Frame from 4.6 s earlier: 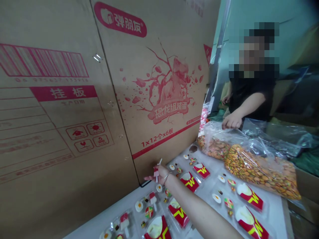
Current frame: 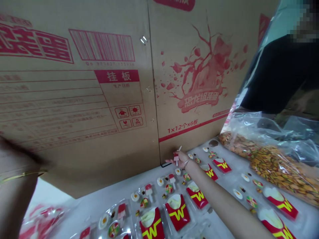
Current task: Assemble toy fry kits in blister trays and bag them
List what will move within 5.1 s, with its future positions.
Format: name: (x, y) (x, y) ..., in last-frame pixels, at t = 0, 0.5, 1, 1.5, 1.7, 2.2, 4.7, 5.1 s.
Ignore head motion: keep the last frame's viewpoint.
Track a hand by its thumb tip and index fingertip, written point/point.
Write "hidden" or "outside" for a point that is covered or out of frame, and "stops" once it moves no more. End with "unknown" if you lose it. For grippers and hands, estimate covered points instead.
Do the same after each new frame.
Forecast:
large printed cardboard sheet: (149, 70) (148, 71) (147, 68) (143, 59) (139, 51) (143, 41) outside outside
red and pink toy popsicle: (177, 152) (182, 153) (193, 159) (190, 166) (199, 172) (202, 177) outside outside
red and pink toy popsicle: (176, 159) (182, 162) (195, 167) (194, 175) (205, 181) (207, 194) outside outside
right hand: (172, 149)/(170, 151) (179, 153)/(178, 154) (190, 158)/(190, 159) (187, 164)/(187, 165) (197, 169)/(197, 169) (195, 181)/(193, 181) outside outside

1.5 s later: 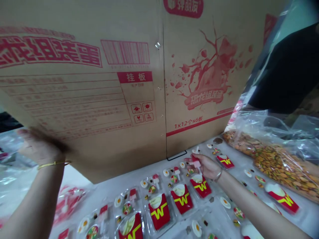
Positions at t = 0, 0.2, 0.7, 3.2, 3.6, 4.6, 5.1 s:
large printed cardboard sheet: (158, 63) (158, 59) (161, 51) outside stops
red and pink toy popsicle: (194, 157) (203, 162) (206, 166) (280, 226) outside hidden hidden
red and pink toy popsicle: (197, 165) (208, 170) (209, 181) outside outside hidden hidden
right hand: (192, 155)/(192, 157) (200, 159)/(200, 160) (199, 169)/(197, 170) (260, 219)/(254, 231) outside unknown

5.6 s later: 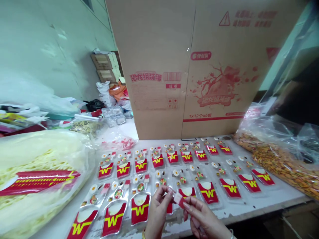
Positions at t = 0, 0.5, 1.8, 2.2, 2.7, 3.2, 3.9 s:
red and pink toy popsicle: (178, 199) (175, 201) (191, 177) (205, 135) (212, 141) (219, 130) hidden
red and pink toy popsicle: hidden hidden (210, 193) (236, 181) (238, 167) (232, 153) (227, 136)
left hand: (173, 191)/(172, 195) (169, 195)/(169, 198) (182, 175)/(181, 179) (206, 135)/(206, 136) (212, 140)/(212, 140) (229, 159)/(234, 155) (225, 131)/(225, 132)
right hand: (185, 203)/(181, 205) (182, 202)/(181, 206) (208, 179)/(204, 181) (241, 171)/(235, 172) (246, 160)/(237, 160) (246, 152)/(236, 149) (256, 157)/(240, 151)

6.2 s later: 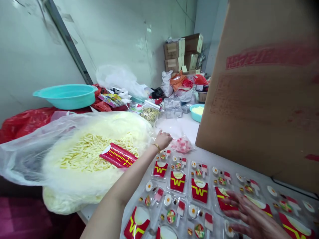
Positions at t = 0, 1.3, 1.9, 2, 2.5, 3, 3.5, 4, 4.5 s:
clear bag of red toy popsicles: (178, 141) (240, 188) (248, 173) (257, 185) (258, 195) stops
red and pink toy popsicle: hidden hidden hidden hidden hidden hidden outside (162, 195) (191, 224)
left hand: (171, 140)/(172, 142) outside outside outside (279, 205)/(284, 214) (258, 180)/(256, 181) (288, 234)/outside (159, 204)/(157, 207) (186, 232)/(185, 235)
right hand: (240, 200)/(229, 193) (311, 206)/(289, 198) outside outside outside outside outside unknown

